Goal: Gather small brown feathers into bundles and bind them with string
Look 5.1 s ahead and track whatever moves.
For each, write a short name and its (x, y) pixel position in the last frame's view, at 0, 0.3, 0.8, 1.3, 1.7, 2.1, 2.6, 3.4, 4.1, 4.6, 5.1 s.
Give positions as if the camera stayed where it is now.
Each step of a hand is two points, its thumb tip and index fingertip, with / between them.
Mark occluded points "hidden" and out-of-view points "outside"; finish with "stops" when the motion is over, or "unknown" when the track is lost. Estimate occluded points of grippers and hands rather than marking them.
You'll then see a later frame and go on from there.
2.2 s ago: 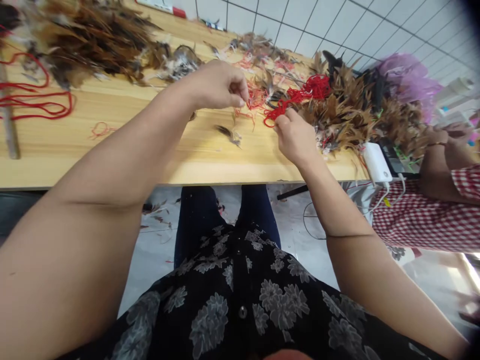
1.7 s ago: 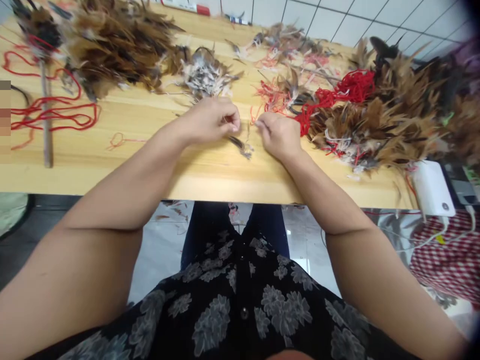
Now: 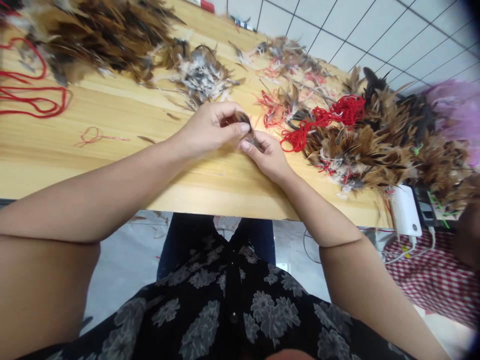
small brown feather bundle: (247, 128) (232, 109) (265, 117) (268, 107) (266, 123) (288, 105) (276, 107) (261, 121) (255, 114) (257, 117) (261, 118)
left hand: (257, 131)/(246, 130) (250, 110)/(230, 113) (252, 121)/(239, 118) (261, 139)/(244, 137) (246, 136)/(246, 135) (246, 152)/(241, 146) (227, 117)/(225, 116) (256, 126)/(250, 124) (258, 129)/(244, 113) (255, 132)/(246, 117) (261, 138)/(251, 127)
right hand: (230, 145)/(240, 147) (241, 136)/(244, 128) (255, 114)/(252, 130) (249, 119)/(246, 129) (249, 114)/(248, 129) (270, 104)/(260, 121) (258, 107)/(255, 124) (240, 118)/(250, 137) (239, 121)/(242, 134) (236, 122)/(245, 137) (230, 128)/(242, 146)

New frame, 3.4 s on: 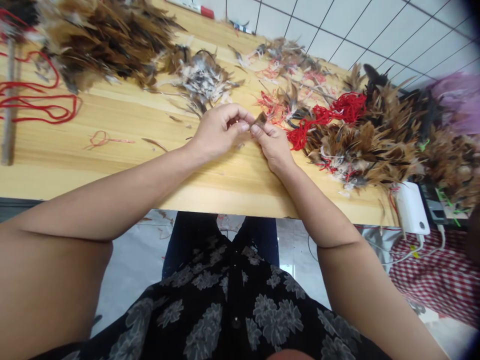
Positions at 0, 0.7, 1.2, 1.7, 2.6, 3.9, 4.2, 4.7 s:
small brown feather bundle: (260, 120) (254, 113) (257, 117) (260, 117) (232, 108) hidden (246, 81) (234, 83)
left hand: (256, 126)/(250, 124) (257, 128)/(244, 113) (254, 132)/(246, 117) (261, 137)/(251, 126) (253, 122)/(236, 119) (192, 100)/(199, 100) (202, 115)/(210, 118) (206, 94)/(204, 96)
right hand: (240, 118)/(250, 137) (239, 121)/(242, 134) (236, 122)/(246, 137) (230, 128)/(242, 145) (240, 130)/(241, 138) unknown

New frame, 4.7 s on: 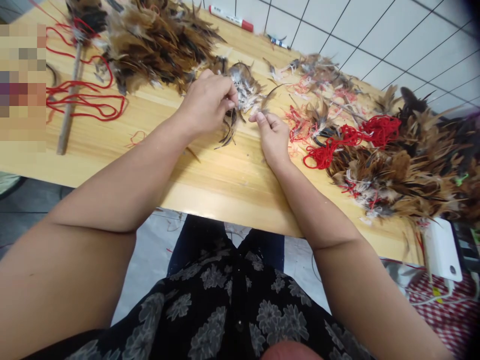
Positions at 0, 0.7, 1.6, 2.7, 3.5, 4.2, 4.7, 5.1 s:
small brown feather bundle: (266, 98) (264, 97) (261, 97) (254, 104) (256, 104) (254, 100) (259, 98) (263, 96)
left hand: (237, 106)/(235, 107) (236, 121)/(232, 122) (215, 114)/(223, 113) (249, 121)/(243, 118) (250, 121)/(247, 117) (254, 116)/(240, 117) (237, 123)/(240, 125) (220, 143)/(222, 144)
right hand: (252, 105)/(246, 122) (250, 105)/(246, 125) (246, 108)/(244, 125) (241, 112)/(245, 130) (233, 114)/(244, 132) (236, 114)/(241, 124) unknown

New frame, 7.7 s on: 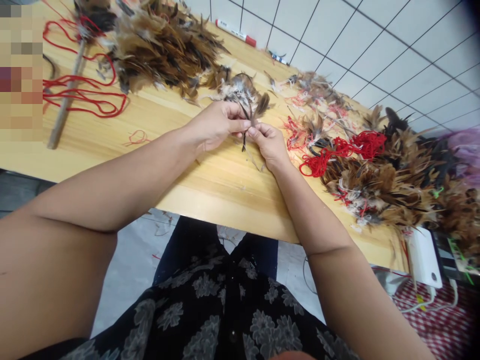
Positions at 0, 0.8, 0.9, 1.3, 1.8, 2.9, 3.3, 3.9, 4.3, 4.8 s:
small brown feather bundle: (259, 108) (274, 105) (276, 104) (271, 106) (262, 109) (262, 107) (254, 110) (266, 105) (265, 105) (262, 107)
left hand: (258, 129)/(249, 125) (252, 154)/(251, 155) (250, 161)/(252, 161) (252, 153)/(254, 155) (235, 127)/(244, 128) (250, 126)/(247, 127) (256, 128)/(244, 128) (238, 125)/(246, 124) (257, 102)/(237, 99) (250, 117)/(235, 104)

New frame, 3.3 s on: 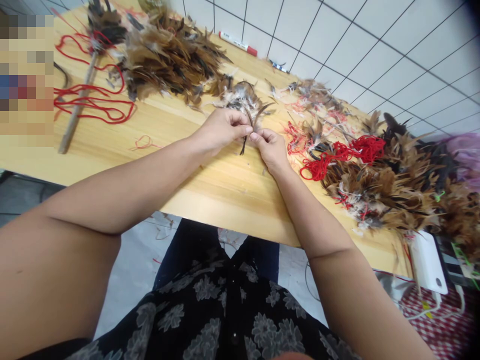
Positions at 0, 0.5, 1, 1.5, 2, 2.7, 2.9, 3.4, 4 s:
small brown feather bundle: (255, 116) (266, 111) (266, 111) (263, 113) (263, 113) (260, 113) (255, 113) (259, 114) (261, 113)
left hand: (257, 133)/(245, 133) (240, 130)/(247, 129) (258, 109)/(239, 105) (251, 122)/(237, 110) (232, 133)/(240, 131) (255, 124)/(241, 120) (256, 127)/(241, 122) (241, 117)/(236, 112) (225, 142)/(227, 141)
right hand: (239, 125)/(252, 142) (253, 115)/(257, 133) (256, 116)/(255, 132) (250, 116)/(252, 134) (252, 117)/(253, 133) (250, 119)/(250, 133) (244, 121)/(249, 136) (246, 122)/(251, 136) (248, 117)/(252, 135)

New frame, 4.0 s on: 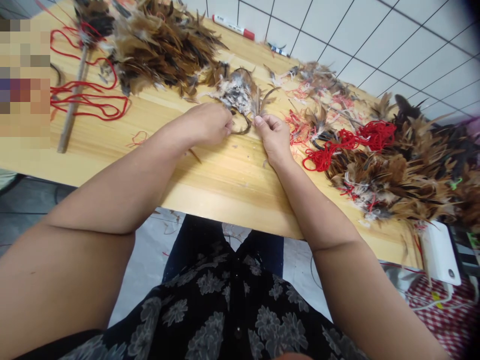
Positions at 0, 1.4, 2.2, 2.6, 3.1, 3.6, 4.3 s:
small brown feather bundle: (259, 102) (251, 105) (254, 101) (286, 92) (274, 94) (268, 99) (267, 100)
left hand: (224, 135)/(226, 133) (246, 126)/(242, 118) (258, 121)/(242, 119) (233, 115)/(240, 112) (237, 115)/(240, 116) (243, 102)/(239, 99) (250, 109)/(244, 109)
right hand: (247, 106)/(251, 126) (234, 117)/(248, 132) (235, 119)/(246, 132) (275, 96)/(268, 115) (260, 103)/(262, 118) (256, 114)/(259, 125) (255, 111)/(259, 126)

